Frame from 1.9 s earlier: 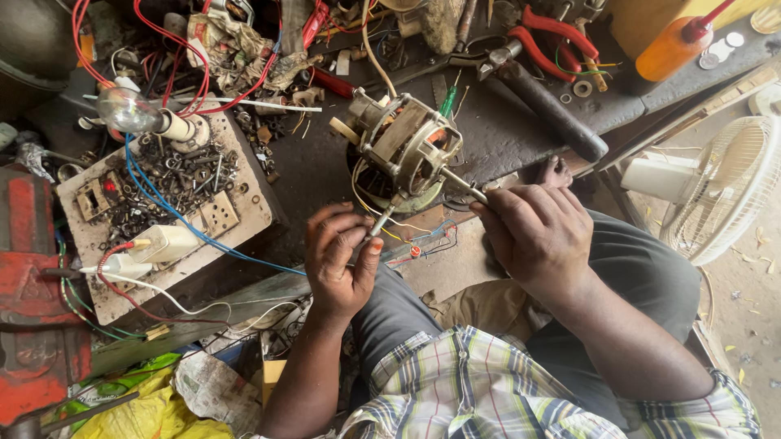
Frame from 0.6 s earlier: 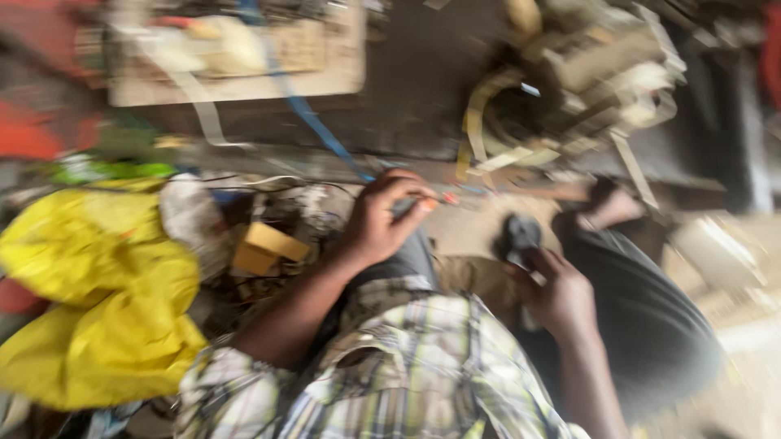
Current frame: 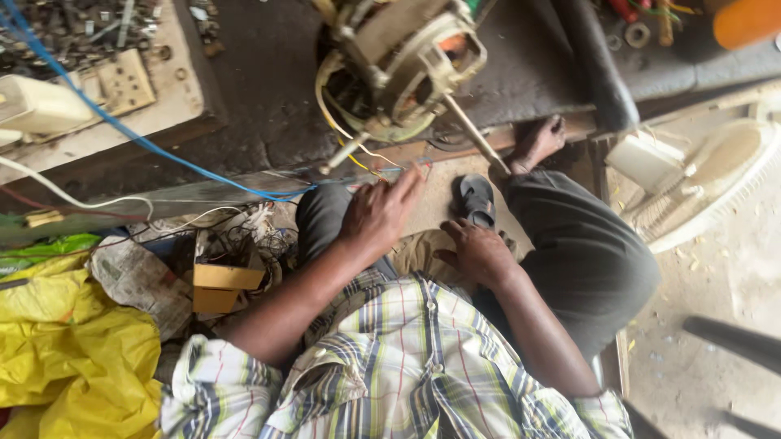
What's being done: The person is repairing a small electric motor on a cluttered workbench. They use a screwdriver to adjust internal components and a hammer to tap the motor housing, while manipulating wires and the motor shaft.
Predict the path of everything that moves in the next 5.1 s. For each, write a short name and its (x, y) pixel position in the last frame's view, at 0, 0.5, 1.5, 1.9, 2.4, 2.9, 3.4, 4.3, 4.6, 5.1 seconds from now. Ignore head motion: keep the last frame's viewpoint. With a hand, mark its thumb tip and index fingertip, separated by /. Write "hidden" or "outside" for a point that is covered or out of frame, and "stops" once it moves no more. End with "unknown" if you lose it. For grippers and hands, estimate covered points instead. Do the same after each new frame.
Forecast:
blue test wires: (183, 165) (183, 165) (233, 183) (231, 181) (242, 187) (240, 182) (230, 178) (236, 177) (224, 174) (218, 184)
yellow motor lead wire: (342, 144) (342, 144) (342, 144) (320, 135) (288, 146) (270, 152) (253, 156) (242, 151) (254, 149) (248, 166)
left hand: (389, 203)/(416, 173) (405, 216)/(406, 209) (374, 226)/(373, 210) (390, 184)/(369, 176) (386, 192)/(392, 193) (377, 196)/(386, 201) (363, 193)/(372, 202) (349, 190)/(357, 196) (356, 200)/(365, 206) (357, 205)/(370, 209)
right hand: (436, 253)/(443, 224) (433, 223)/(436, 186) (466, 203)/(468, 209) (460, 201)/(461, 196) (459, 200)/(461, 196) (434, 227)/(440, 231) (458, 243)/(460, 243) (432, 267)/(432, 268) (447, 240)/(438, 234) (423, 264)/(425, 263)

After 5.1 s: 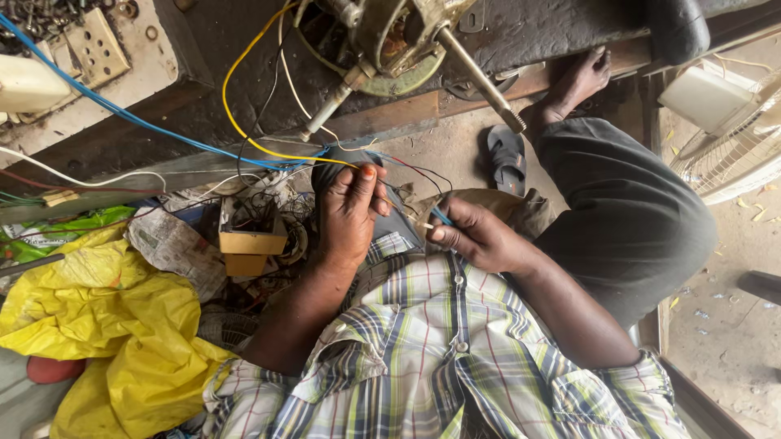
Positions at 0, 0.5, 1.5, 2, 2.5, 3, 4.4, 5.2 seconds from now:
blue test wires: (207, 148) (211, 142) (143, 215) (194, 146) (175, 91) (138, 136) (201, 106) (202, 96)
yellow motor lead wire: (237, 127) (243, 125) (297, 32) stops
left hand: (366, 171)/(381, 175) (371, 176)/(382, 184) (439, 271)/(439, 232) outside (375, 218)/(363, 171) (471, 245)/(480, 210) (463, 151)/(474, 150) (483, 180)/(483, 191)
right hand: (436, 235)/(439, 234) (440, 246)/(442, 244) (482, 223)/(472, 208) (501, 196)/(496, 194) (502, 201)/(500, 190) (493, 212)/(485, 208) (495, 188)/(500, 169) (488, 199)/(494, 180)

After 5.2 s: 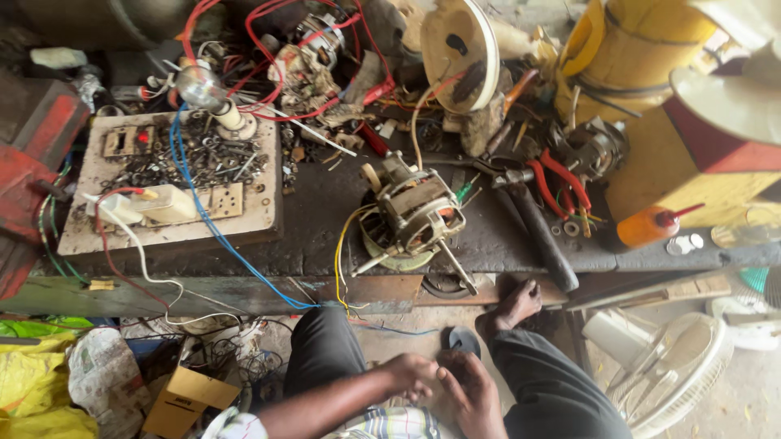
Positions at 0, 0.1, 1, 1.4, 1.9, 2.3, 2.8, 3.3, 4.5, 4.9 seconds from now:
small metal fan motor: (419, 207) (419, 207) (407, 199) (412, 202) (420, 204) (420, 198) (416, 200) (415, 201) (406, 200) (403, 199)
left hand: (437, 363)/(437, 374) (446, 373)/(448, 375) (357, 260)/(355, 268) (394, 290)/(388, 297) (357, 229)/(330, 180) (369, 231)/(342, 177) (358, 223)/(340, 181) (355, 226)/(343, 185) (342, 219)/(334, 184) (337, 222)/(334, 188)
right hand: (441, 373)/(445, 358) (446, 370)/(451, 354) (464, 267)/(469, 281) (493, 242)/(497, 251) (489, 246)/(497, 240) (495, 236)/(494, 244) (495, 236)/(493, 257) (480, 246)/(487, 242) (470, 247)/(481, 238) (481, 238)/(483, 247)

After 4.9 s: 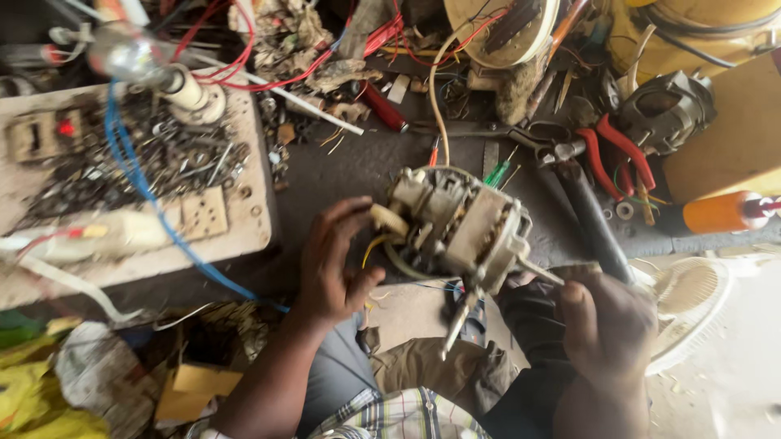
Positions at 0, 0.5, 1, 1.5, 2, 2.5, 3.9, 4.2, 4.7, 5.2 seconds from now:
small metal fan motor: (466, 228) (465, 236) (456, 231) (457, 237) (454, 239) (461, 245) (463, 222) (457, 232) (459, 226) (461, 219)
hammer with dark handle: (588, 213) (588, 213) (588, 213) (588, 213) (588, 213) (588, 213) (777, 362) (540, 355) (519, 325) (580, 394)
left hand: (383, 270)/(366, 209) (384, 263)/(371, 211) (387, 269)/(363, 202) (395, 275)/(359, 194) (407, 281)/(367, 202) (408, 285)/(366, 205) (399, 268)/(362, 191) (436, 283)/(371, 193) (440, 268)/(388, 191) (435, 266)/(385, 199)
right hand: (568, 277)/(563, 279) (545, 301)/(570, 281) (550, 302)/(561, 298) (548, 315)/(581, 303) (546, 321)/(571, 314) (546, 329)/(594, 300) (729, 409)/(737, 356) (509, 410)/(566, 385) (497, 378)/(537, 328) (542, 413)/(586, 363)

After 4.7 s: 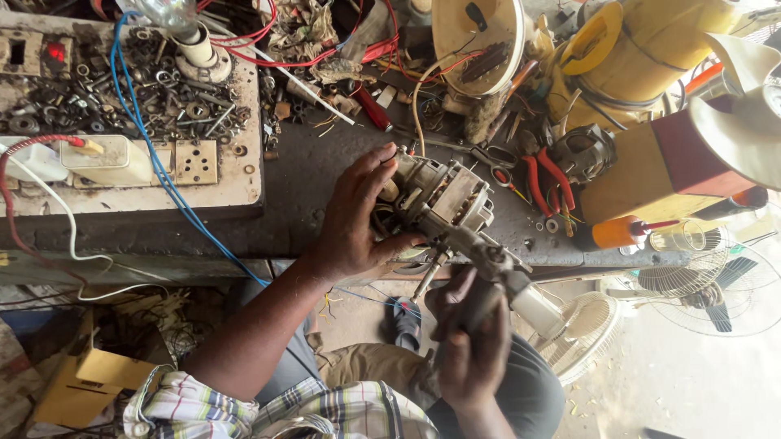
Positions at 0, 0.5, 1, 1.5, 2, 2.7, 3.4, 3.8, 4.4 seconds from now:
small metal fan motor: (445, 199) (448, 193) (446, 197) (454, 196) (444, 200) (440, 200) (439, 206) (444, 206) (468, 218)
hammer with dark handle: (482, 293) (530, 344) (518, 300) (527, 239) (567, 253) stops
left hand: (421, 237)/(391, 159) (417, 236)/(389, 163) (414, 236)/(386, 166) (419, 236)/(395, 161) (402, 244)/(353, 151) (401, 244)/(356, 152) (396, 247)/(353, 157) (399, 247)/(357, 157) (442, 260)/(516, 164)
right hand: (460, 338)/(496, 298) (499, 360)/(533, 323) (502, 328)/(532, 305) (521, 262)/(542, 239) (519, 250)/(521, 259) (507, 254)/(515, 272) (512, 257)/(515, 270) (509, 266)/(528, 255) (478, 304)/(503, 267)

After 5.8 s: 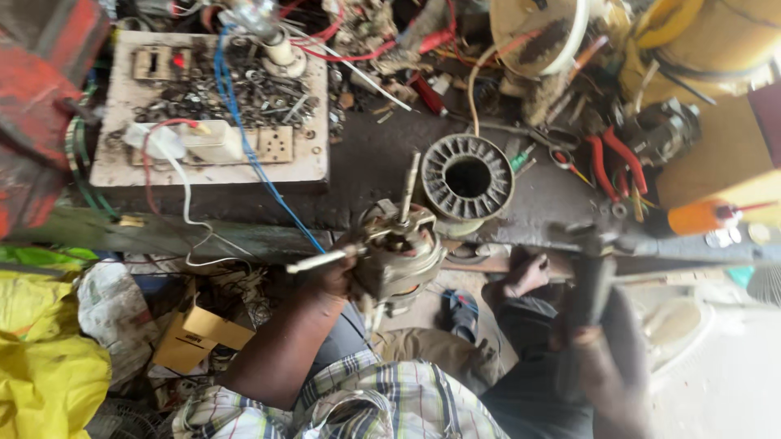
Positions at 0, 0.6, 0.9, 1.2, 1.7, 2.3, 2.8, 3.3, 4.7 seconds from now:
small metal fan motor: (397, 256) (407, 283) (412, 284) (405, 284) (490, 214) (497, 194) (487, 188) (478, 189) (451, 184)
hammer with dark handle: (586, 299) (532, 335) (521, 334) (593, 304) (588, 230) (590, 255) stops
yellow motor lead wire: hidden (376, 348) (379, 351) (387, 349) (435, 258) (463, 210) stops
left hand: (355, 258)/(408, 215) (358, 279)/(442, 244) (367, 278)/(445, 244) (388, 277)/(435, 221) (456, 269)/(539, 164) (463, 233)/(546, 147) (447, 237)/(453, 151) (435, 241)/(417, 148) (439, 228)/(399, 133)
right hand: (584, 320)/(585, 281) (539, 378)/(551, 319) (543, 392)/(555, 345) (579, 324)/(618, 284) (574, 243)/(592, 207) (549, 258)/(570, 250) (551, 257)/(570, 243) (547, 258)/(549, 269) (545, 278)/(570, 257)

